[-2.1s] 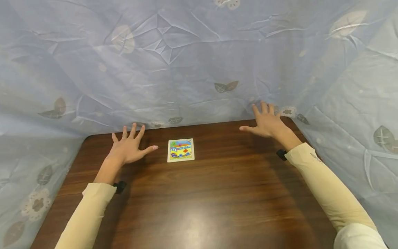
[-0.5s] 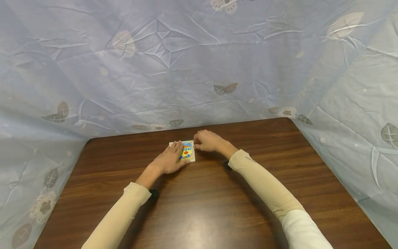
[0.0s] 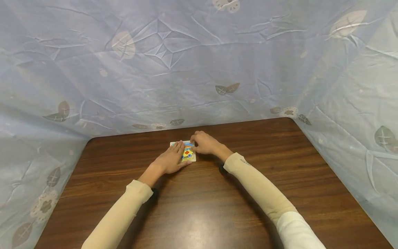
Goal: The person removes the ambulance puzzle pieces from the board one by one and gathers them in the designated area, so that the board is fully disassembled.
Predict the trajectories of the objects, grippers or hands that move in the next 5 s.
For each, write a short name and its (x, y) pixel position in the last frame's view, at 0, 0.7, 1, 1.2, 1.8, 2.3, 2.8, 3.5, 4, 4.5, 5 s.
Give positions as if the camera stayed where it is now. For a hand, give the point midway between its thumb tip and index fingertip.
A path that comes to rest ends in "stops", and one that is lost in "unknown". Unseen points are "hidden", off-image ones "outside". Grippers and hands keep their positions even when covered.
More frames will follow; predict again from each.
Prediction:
blue corner puzzle piece with orange and yellow marks: (190, 145) (190, 146) (190, 145) (190, 145) (189, 145) (192, 144) (203, 142) (228, 137) (242, 137) (248, 139) (250, 139)
right hand: (190, 147) (189, 147) (189, 146) (190, 146) (190, 143) (193, 141) (205, 139) (229, 134) (244, 135) (250, 136) (252, 137)

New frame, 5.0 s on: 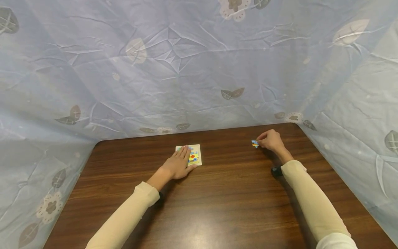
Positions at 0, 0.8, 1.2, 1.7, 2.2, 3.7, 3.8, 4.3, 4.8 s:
right hand: (256, 141) (256, 141) (254, 136) (232, 131) (209, 136) (190, 148) stops

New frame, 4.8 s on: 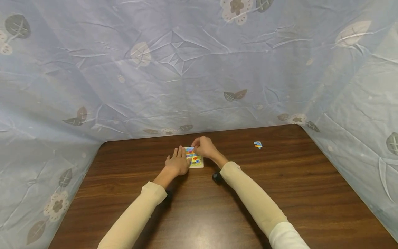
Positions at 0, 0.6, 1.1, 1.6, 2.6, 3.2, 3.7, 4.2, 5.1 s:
blue and red edge puzzle piece: (190, 150) (189, 150) (189, 150) (186, 142) (218, 140) (235, 142) (243, 143) stops
right hand: (193, 149) (194, 150) (193, 149) (189, 141) (221, 138) (237, 140) (246, 141) stops

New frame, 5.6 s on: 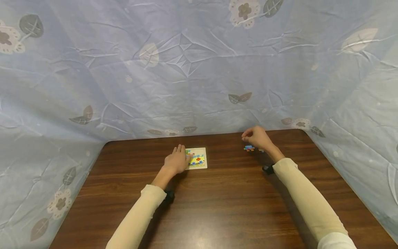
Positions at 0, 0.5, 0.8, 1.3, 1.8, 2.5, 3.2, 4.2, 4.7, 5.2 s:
green corner puzzle piece: (187, 151) (187, 151) (187, 151) (187, 151) (186, 152) (186, 151) (188, 151) (207, 142) (221, 142) (234, 146)
right hand: (241, 139) (214, 141) (200, 146) (191, 152) (189, 153) (189, 150) (190, 149) (208, 139) (223, 139) (236, 143)

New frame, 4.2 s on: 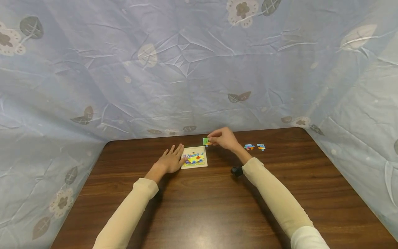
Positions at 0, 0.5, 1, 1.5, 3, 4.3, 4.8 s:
green corner puzzle piece: (206, 142) (220, 141) (234, 145) (237, 147) stops
right hand: (208, 139) (222, 138) (235, 142) (239, 144) (233, 142) (199, 155) (199, 155)

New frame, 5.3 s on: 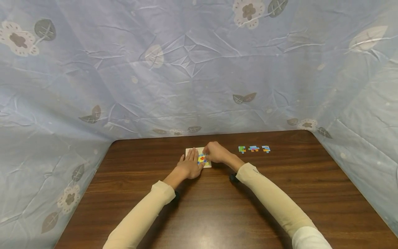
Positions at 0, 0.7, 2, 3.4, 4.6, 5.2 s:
yellow and blue puzzle piece with red cross part: (204, 157) (204, 156) (220, 143) (273, 153) (271, 157) (271, 158)
right hand: (203, 156) (205, 154) (221, 141) (274, 151) (272, 156) (271, 157)

